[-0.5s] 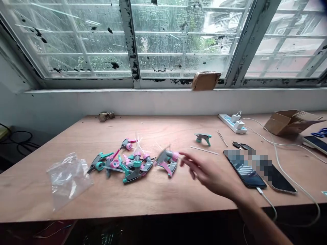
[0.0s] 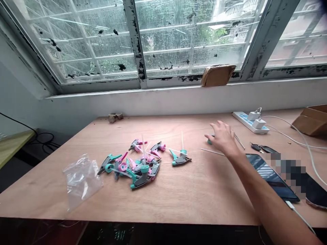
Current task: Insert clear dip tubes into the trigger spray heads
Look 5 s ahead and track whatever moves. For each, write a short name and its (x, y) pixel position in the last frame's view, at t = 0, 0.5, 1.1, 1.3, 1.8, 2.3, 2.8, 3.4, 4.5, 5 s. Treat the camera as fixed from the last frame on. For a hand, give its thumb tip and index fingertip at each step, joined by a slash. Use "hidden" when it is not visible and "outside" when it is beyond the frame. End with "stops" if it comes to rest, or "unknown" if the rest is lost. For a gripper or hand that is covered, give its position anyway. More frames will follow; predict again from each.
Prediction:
teal and gray spray head: (211, 140) (211, 196) (191, 175) (190, 170) (200, 170) (207, 172) (207, 173) (209, 173) (214, 177) (215, 177)
clear dip tube: (213, 152) (213, 152) (210, 152) (217, 168) (247, 178) (248, 182) (250, 183) (252, 180) (255, 177) (256, 177)
right hand: (205, 134)/(206, 127) (211, 191)/(201, 179) (219, 155)/(213, 156) (215, 170)/(214, 172) (237, 173)/(240, 182) (234, 180)/(232, 186) (233, 180)/(233, 187) (234, 181)/(231, 181) (237, 179)/(236, 184) (238, 180)/(236, 186)

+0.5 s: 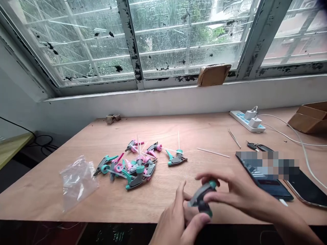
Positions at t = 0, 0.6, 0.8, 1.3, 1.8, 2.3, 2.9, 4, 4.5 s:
teal and gray spray head: (203, 197) (184, 176) (183, 171) (193, 171) (200, 173) (200, 174) (202, 174) (207, 178) (208, 178)
clear dip tube: (213, 152) (206, 152) (211, 169) (239, 178) (240, 183) (241, 184) (243, 180) (246, 178) (246, 177)
left hand: (210, 219)/(200, 190) (185, 175)/(190, 185) (186, 175)/(187, 179) (194, 172)/(199, 175) (201, 176)/(205, 177) (202, 176)/(206, 176) (205, 178)/(209, 173) (214, 184)/(217, 178) (214, 186)/(216, 178)
right hand: (203, 192)/(195, 180) (215, 156)/(209, 157) (211, 170)/(209, 173) (230, 173)/(234, 183) (227, 180)/(226, 187) (226, 181)/(226, 188) (227, 182)/(225, 182) (230, 180)/(229, 185) (231, 180)/(229, 187)

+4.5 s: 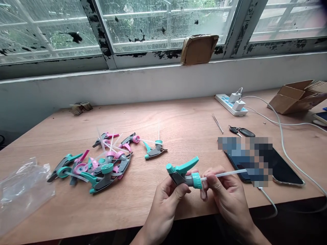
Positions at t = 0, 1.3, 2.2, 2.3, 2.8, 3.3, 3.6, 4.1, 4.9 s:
teal and gray spray head: (182, 175) (189, 198) (189, 194) (188, 194) (180, 186) (185, 190) (187, 188) (184, 192) (135, 164)
clear dip tube: (224, 175) (273, 192) (276, 176) (283, 183) (277, 214) (256, 186) (250, 197) (254, 192) (139, 143)
left hand: (189, 184)/(193, 173) (203, 208)/(211, 207) (195, 194)/(193, 191) (189, 189)/(192, 191) (186, 181)/(191, 194) (193, 189)/(194, 191) (194, 187)/(193, 189) (192, 187)/(190, 189) (143, 173)/(149, 166)
right hand: (207, 175)/(206, 182) (260, 172)/(248, 209) (261, 165)/(255, 198) (262, 168)/(255, 203) (258, 186)/(248, 220) (268, 171)/(258, 203) (266, 179)/(261, 212) (246, 175)/(234, 202) (243, 176)/(249, 166)

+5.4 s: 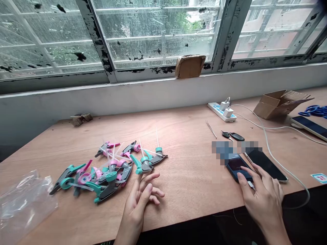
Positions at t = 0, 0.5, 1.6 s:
left hand: (151, 182)/(151, 172) (150, 187)/(150, 170) (149, 186)/(139, 167)

